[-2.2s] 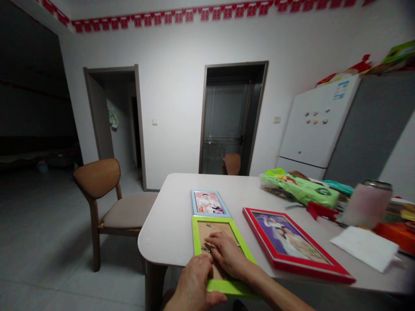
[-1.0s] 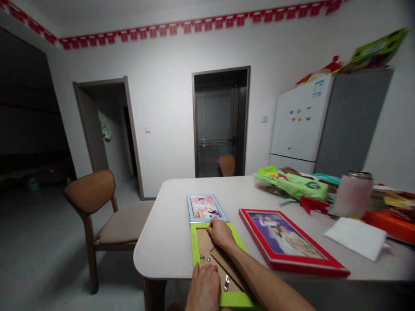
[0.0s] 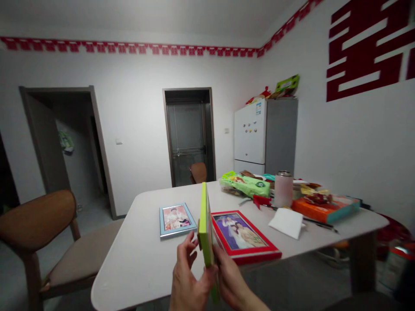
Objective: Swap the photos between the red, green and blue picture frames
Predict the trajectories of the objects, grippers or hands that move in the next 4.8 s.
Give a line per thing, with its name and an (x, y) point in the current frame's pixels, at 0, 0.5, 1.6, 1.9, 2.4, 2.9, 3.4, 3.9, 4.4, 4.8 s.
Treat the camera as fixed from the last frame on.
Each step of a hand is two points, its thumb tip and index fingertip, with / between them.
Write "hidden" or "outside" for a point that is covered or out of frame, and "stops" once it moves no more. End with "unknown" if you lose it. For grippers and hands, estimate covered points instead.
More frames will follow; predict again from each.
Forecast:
green picture frame: (207, 232) (235, 225) (237, 230) stops
light blue picture frame: (176, 219) (176, 219) (176, 248) (174, 246) (179, 253) (182, 267) (188, 263) stops
brown backing board with stand: hidden hidden hidden hidden (178, 251) (174, 264) (178, 262) (175, 264) stops
pink portrait photo with cream paper insert: (176, 218) (176, 218) (177, 246) (175, 242) hidden hidden hidden hidden hidden hidden
left hand: (211, 263)/(199, 248) (228, 239)/(218, 220) (196, 284)/(198, 265) (194, 259)/(193, 244) (165, 278)/(153, 261) (167, 302)/(157, 281) (169, 285)/(160, 258) stops

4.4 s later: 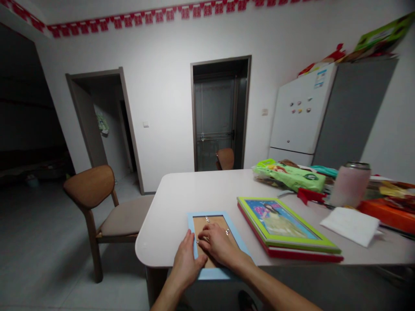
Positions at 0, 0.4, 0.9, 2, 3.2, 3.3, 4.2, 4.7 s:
brown backing board with stand: (216, 242) (213, 242) (213, 242) (172, 236) (161, 245) stops
pink portrait photo with cream paper insert: hidden hidden hidden (216, 239) (214, 234) (211, 232) (188, 243) (189, 241)
left hand: (202, 257)/(194, 232) (203, 258)/(192, 233) (202, 258)/(192, 232) (162, 231)/(163, 233) (237, 265)/(223, 233) (229, 254)/(224, 228) (175, 259)/(172, 250) (188, 271)/(190, 243)
right hand: (203, 239)/(201, 241) (206, 226)/(207, 227) (208, 223)/(206, 220) (213, 231)/(210, 226) (234, 227)/(232, 211) (230, 227)/(230, 210) (238, 238)/(234, 227) (205, 240)/(201, 227)

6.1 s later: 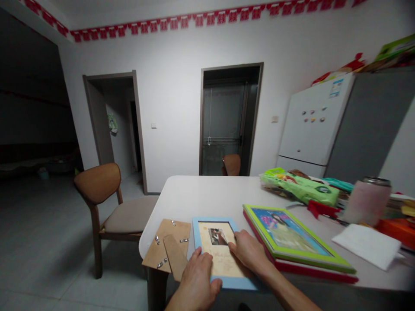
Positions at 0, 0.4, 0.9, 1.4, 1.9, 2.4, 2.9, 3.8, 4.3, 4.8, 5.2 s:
brown backing board with stand: (170, 245) (171, 244) (181, 238) (223, 247) (222, 246) (220, 246) (217, 244) (218, 244) (218, 245) (217, 250) (217, 251)
left hand: (219, 284)/(214, 259) (167, 285)/(167, 248) (172, 262)/(172, 239) (215, 274)/(214, 259) (220, 278)/(218, 261) (223, 290)/(216, 256) (221, 287)/(214, 254) (216, 284)/(213, 259) (215, 289)/(213, 266) (216, 298)/(212, 271) (216, 305)/(213, 269)
right hand: (233, 241)/(235, 240) (196, 255)/(194, 243) (197, 259)/(189, 243) (244, 266)/(232, 254) (243, 269)/(231, 255) (234, 244)/(232, 245) (234, 241)/(226, 230) (228, 274)/(217, 273) (211, 247)/(204, 248) (210, 235)/(206, 236) (211, 226)/(213, 229)

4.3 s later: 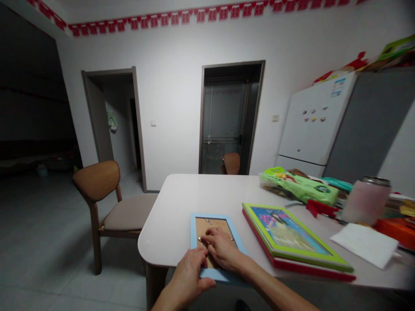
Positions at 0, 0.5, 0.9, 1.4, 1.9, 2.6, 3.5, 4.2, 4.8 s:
green picture frame: (288, 232) (288, 232) (288, 232) (288, 232) (288, 232) (288, 232) (212, 208) (212, 202) (212, 202)
red picture frame: (294, 254) (294, 254) (294, 254) (294, 254) (294, 254) (294, 254) (214, 217) stops
light blue picture frame: (218, 244) (219, 250) (218, 252) (220, 244) (262, 210) (290, 227) (212, 199) stops
pink portrait photo with cream paper insert: hidden hidden hidden hidden (266, 208) (292, 226) (211, 197) (215, 198) (215, 198)
left hand: (214, 286)/(211, 263) (214, 295)/(211, 269) (214, 302)/(211, 266) (221, 286)/(224, 254) (254, 219)/(234, 203) (280, 263)/(277, 238) (195, 222)/(192, 208) (216, 187)/(215, 184) (201, 193)/(212, 213)
right hand: (210, 244)/(203, 245) (208, 233)/(205, 233) (210, 224)/(212, 227) (243, 222)/(238, 220) (283, 221)/(272, 215) (323, 235)/(317, 245) (233, 199)/(237, 193) (241, 188)/(233, 187) (214, 201)/(215, 206)

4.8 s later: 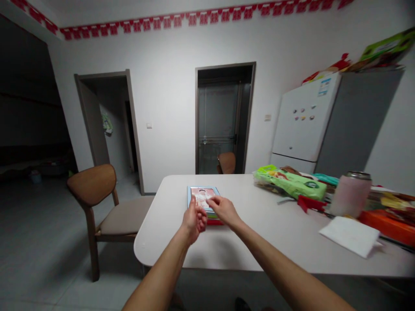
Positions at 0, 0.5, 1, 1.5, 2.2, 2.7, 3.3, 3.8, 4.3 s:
light blue picture frame: (206, 200) (212, 220) (224, 263) (225, 262) (223, 262) (222, 262) (223, 262) (223, 261) (223, 265)
brown backing board with stand: hidden hidden (224, 263) (224, 260) (221, 260) (218, 260) (221, 260) (221, 259) (198, 248)
pink portrait photo with cream paper insert: (205, 199) (213, 217) hidden hidden hidden hidden hidden hidden (227, 249)
left hand: (194, 195)/(205, 214) (211, 221)/(211, 220) (231, 288)/(246, 274) (249, 297)/(250, 281) (201, 262)/(197, 241) (199, 266)/(195, 241) (199, 264)/(196, 240) (199, 264)/(196, 240) (185, 238)/(184, 228)
right hand: (207, 201)/(208, 207) (214, 228)/(212, 214) (248, 246)/(232, 236) (243, 250)/(236, 239) (230, 243)/(224, 238) (208, 239)/(205, 235) (230, 279)/(218, 271) (225, 272)/(216, 253) (205, 248)/(199, 236)

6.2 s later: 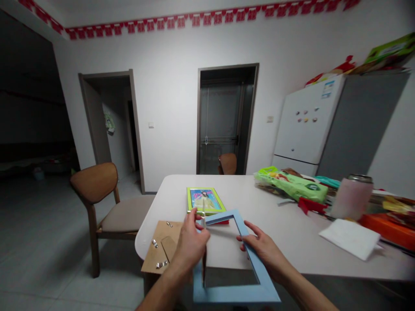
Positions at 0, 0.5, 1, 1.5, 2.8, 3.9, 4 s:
light blue picture frame: (229, 255) (236, 262) (233, 260) stops
pink portrait photo with cream paper insert: (204, 242) (196, 253) (197, 252) (197, 230) (229, 257) stops
left hand: (205, 232)/(198, 210) (174, 251)/(172, 232) (198, 292)/(199, 254) (189, 235)/(189, 226) outside/(229, 274) (155, 266)/(159, 245) (160, 265)/(164, 244)
right hand: (242, 235)/(243, 222) (247, 242)/(246, 237) (214, 244)/(210, 233) (213, 231)/(208, 231) (228, 242)/(228, 240) (175, 272)/(171, 242) (184, 270)/(177, 242)

